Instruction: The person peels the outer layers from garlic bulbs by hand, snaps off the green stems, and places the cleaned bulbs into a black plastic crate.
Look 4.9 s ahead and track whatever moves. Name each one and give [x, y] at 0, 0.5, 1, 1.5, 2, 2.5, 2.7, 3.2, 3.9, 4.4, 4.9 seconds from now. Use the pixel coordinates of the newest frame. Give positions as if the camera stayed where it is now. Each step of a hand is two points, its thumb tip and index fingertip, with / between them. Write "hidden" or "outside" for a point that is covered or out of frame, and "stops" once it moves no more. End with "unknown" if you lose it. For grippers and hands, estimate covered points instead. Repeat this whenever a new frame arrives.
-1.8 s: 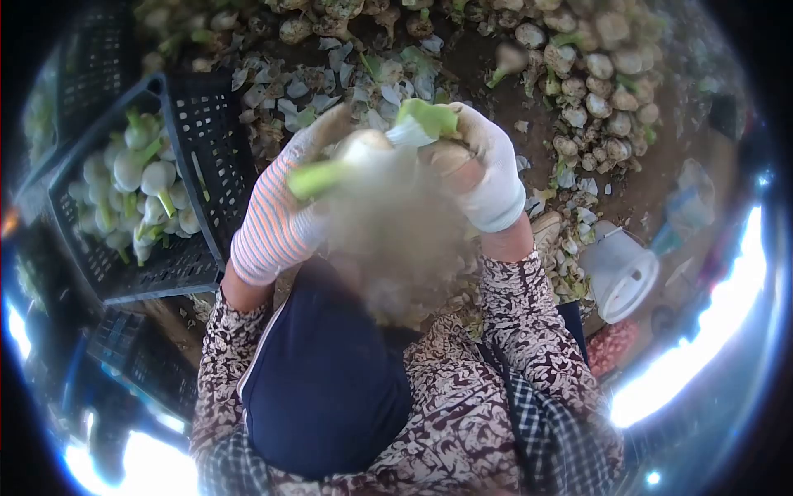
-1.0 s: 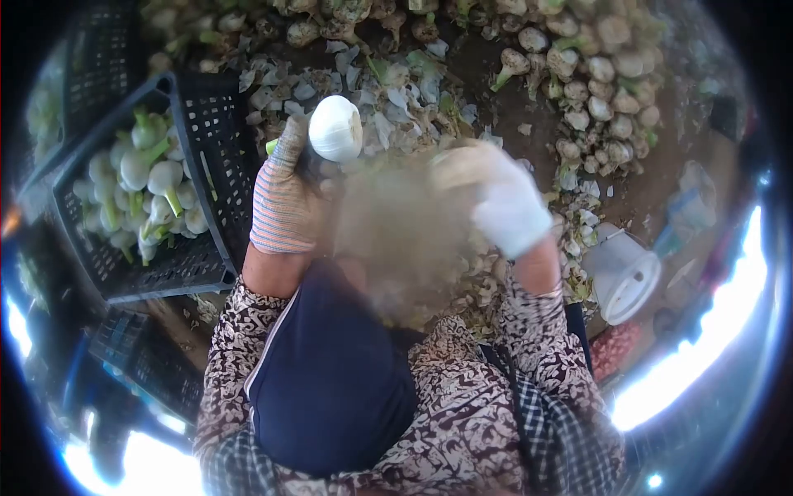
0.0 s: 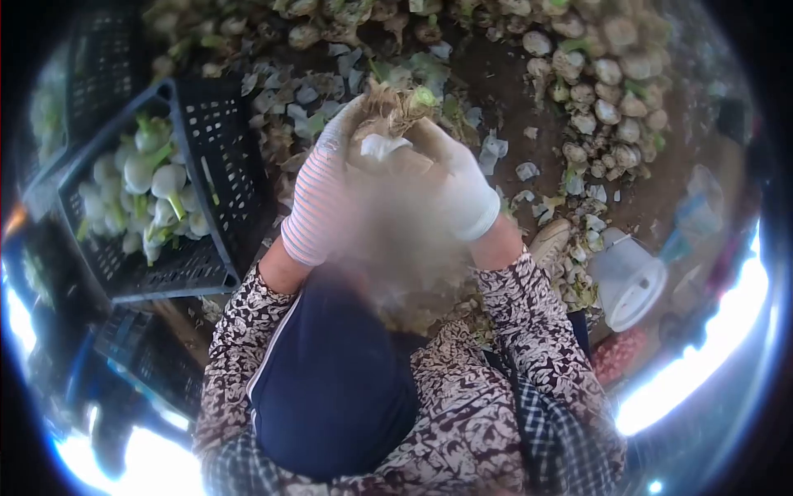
garlic bulb with green stem: [378, 139] [375, 155] [358, 164] [379, 170] [362, 177] [374, 176] [378, 184] [383, 198] [354, 141] [351, 141] [372, 148]
left hand: [407, 185]/[356, 104] [373, 193]/[356, 123] [332, 167]/[345, 127] [387, 215]/[355, 138] [328, 151]/[365, 151] [386, 210]/[360, 138] [363, 199]/[362, 134] [349, 163]/[360, 163] [315, 127]/[341, 131] [318, 134]/[339, 131] [344, 164]/[343, 144]
right hand: [399, 154]/[384, 112] [389, 171]/[376, 139] [401, 173]/[388, 135] [416, 178]/[385, 148] [414, 170]/[397, 140] [407, 182]/[405, 147] [411, 182]/[403, 157] [406, 154]/[395, 133] [382, 175]/[392, 141] [412, 156]/[413, 117] [382, 187]/[391, 120]

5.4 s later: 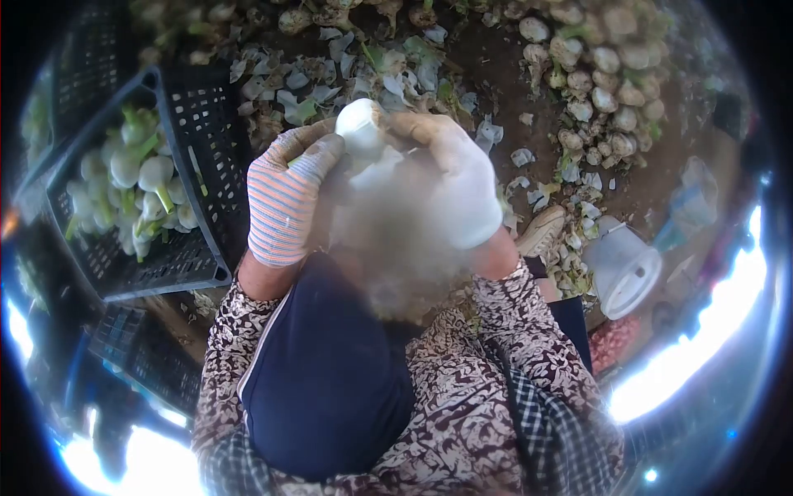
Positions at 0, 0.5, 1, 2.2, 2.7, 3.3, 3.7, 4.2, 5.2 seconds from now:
garlic bulb with green stem: [362, 126] [340, 111] [343, 120] [333, 119] [118, 234] stops
garlic bulb with green stem: hidden hidden hidden hidden outside [324, 145] [337, 152] [335, 162] [334, 166]
left hand: [335, 140]/[336, 126] [298, 123]/[323, 122] [316, 143]/[326, 124] [273, 132]/[302, 149] [161, 212]/[137, 190] [362, 182]/[305, 109] [352, 184]/[321, 126] [307, 149]/[333, 123] [307, 157]/[324, 132]
right hand: [398, 151]/[398, 120] [396, 148]/[413, 100] [369, 154]/[375, 103] [388, 105]/[389, 71] outside [398, 139]/[383, 100] [361, 159]/[345, 115] [370, 170]/[362, 137] [416, 108]/[424, 84]

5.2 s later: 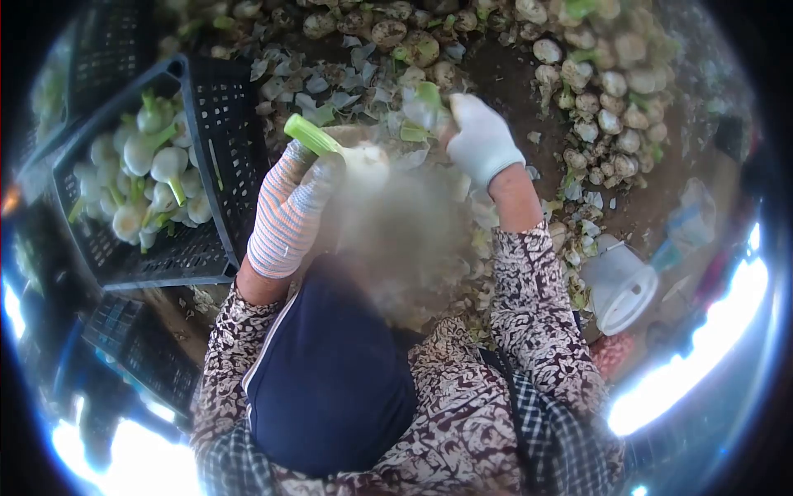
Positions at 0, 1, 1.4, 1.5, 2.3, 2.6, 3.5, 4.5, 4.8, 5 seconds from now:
garlic bulb with green stem: [362, 171] [358, 182] [372, 158] [365, 144] [363, 142] [385, 172] [348, 153] [343, 154] [309, 137] [322, 146]
left hand: [338, 160]/[352, 138] [356, 165]/[353, 129] [340, 164]/[346, 134] [339, 157]/[335, 131] [342, 165]/[334, 146] [361, 188]/[354, 164] [309, 134]/[316, 130] [293, 126]/[305, 129] [256, 125]/[293, 112] [276, 142]/[273, 124]
right hand: [435, 122]/[444, 99] [390, 177]/[385, 155] [406, 139]/[395, 115] [408, 157]/[402, 126] [396, 185]/[402, 165] [450, 128]/[444, 128] [330, 211]/[368, 107] [389, 157]/[389, 142] [402, 163]/[398, 132] [344, 182]/[338, 170]

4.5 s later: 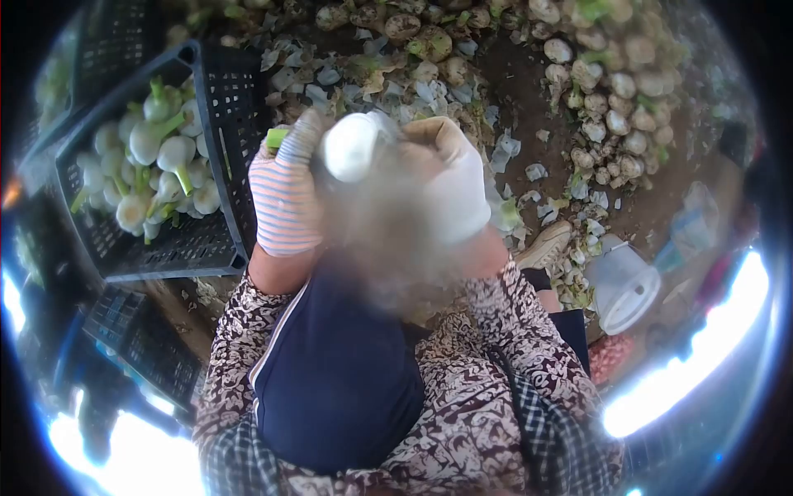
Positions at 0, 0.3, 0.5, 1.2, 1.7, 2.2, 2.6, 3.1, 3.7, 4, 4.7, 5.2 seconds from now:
garlic bulb with green stem: [354, 146] [320, 129] [332, 138] [113, 135] stops
garlic bulb with green stem: [432, 45] [432, 45] [432, 45] [377, 124] [393, 161] [359, 165] [365, 156] [375, 187] [387, 197] [369, 144] [401, 160] [352, 123]
left hand: [309, 116]/[320, 119] [272, 113]/[310, 101] [291, 131]/[288, 113] [399, 166]/[343, 79] [394, 202]/[372, 119] [394, 196]/[358, 114] [392, 187]/[352, 112] [381, 164]/[366, 145] [364, 145]/[377, 150] [331, 106]/[366, 116] [385, 172]/[377, 141] [309, 114]/[328, 117]
right hand: [405, 150]/[404, 135] [417, 156]/[413, 125] [360, 173]/[354, 161] [409, 95]/[400, 79] [390, 161]/[383, 122] [409, 169]/[384, 139] [405, 183]/[410, 140] [418, 203]/[408, 176] [420, 157]/[410, 140] [392, 229]/[383, 207] [428, 128]/[425, 109] [490, 193]/[492, 156]

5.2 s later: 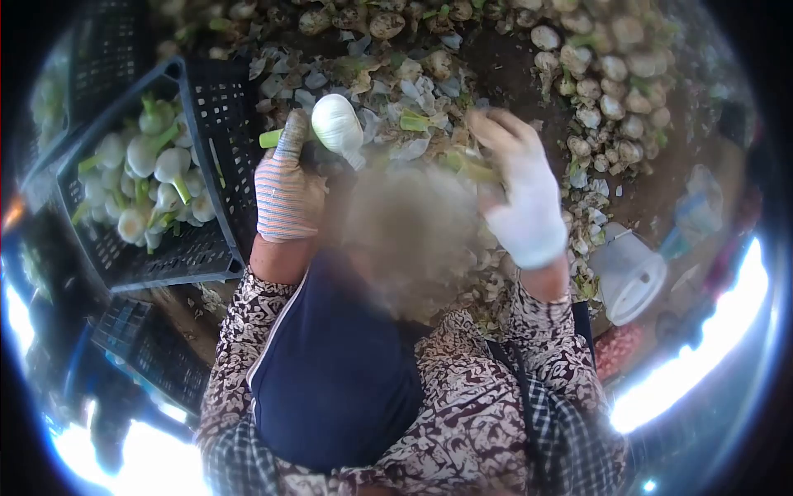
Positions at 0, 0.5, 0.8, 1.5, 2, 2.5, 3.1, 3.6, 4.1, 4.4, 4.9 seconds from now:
garlic bulb with green stem: [337, 124] [243, 178] [213, 182] [144, 193] stops
garlic bulb with thin green stem: [439, 63] [439, 63] [442, 63] [366, 143] [367, 156] [363, 162] [348, 160] [361, 165] [361, 154] [366, 170] [374, 166]
left hand: [293, 118]/[313, 120] [204, 180]/[205, 133] [130, 207]/[166, 146] [393, 174]/[350, 112] [389, 183]/[354, 122] [387, 189]/[348, 113] [360, 175]/[365, 132] [358, 156]/[347, 114] [378, 176]/[344, 103] [377, 200]/[358, 118] [388, 187]/[367, 132]
right hand: [473, 184]/[471, 146] [432, 132]/[438, 115] [441, 84]/[444, 53] [396, 166]/[394, 114] [393, 163]/[376, 137] [391, 164]/[374, 151] [401, 157]/[390, 139] [412, 172]/[396, 152] [421, 161]/[417, 110] [395, 171]/[389, 139] [422, 134]/[421, 106]

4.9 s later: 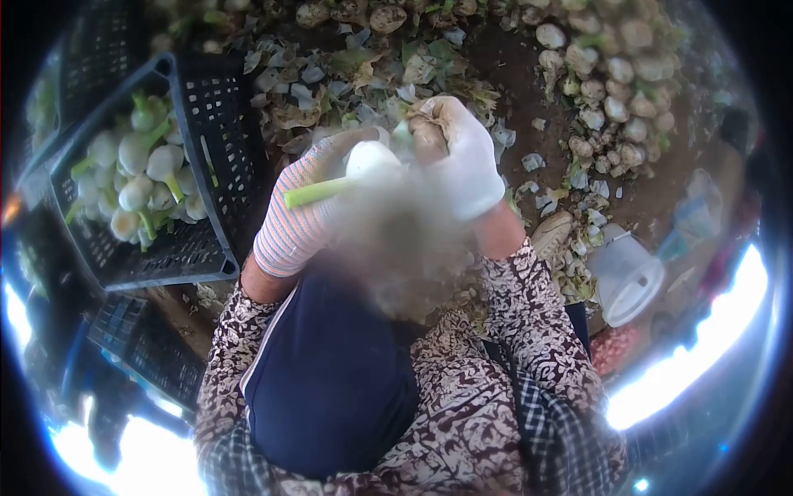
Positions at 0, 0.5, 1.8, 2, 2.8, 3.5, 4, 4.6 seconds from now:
garlic bulb with thin green stem: [372, 167] [374, 172] [379, 158] [258, 143] hidden hidden hidden hidden
garlic bulb with green stem: [387, 17] [387, 17] [387, 17] [387, 17] [351, 125] [364, 149] [357, 152] [348, 156]
left hand: [386, 192]/[365, 131] [386, 202]/[376, 141] [359, 189]/[362, 160] [168, 173]/[193, 130] [374, 155]/[339, 95] [380, 179]/[348, 114] [375, 178]/[341, 112] [357, 163]/[358, 118]
right hand: [423, 133]/[422, 105] [415, 150]/[411, 136] [429, 162]/[420, 126] [420, 117]/[403, 82] [392, 131]/[398, 99] [395, 162]/[374, 129] [393, 147]/[377, 131] [406, 143]/[392, 121]

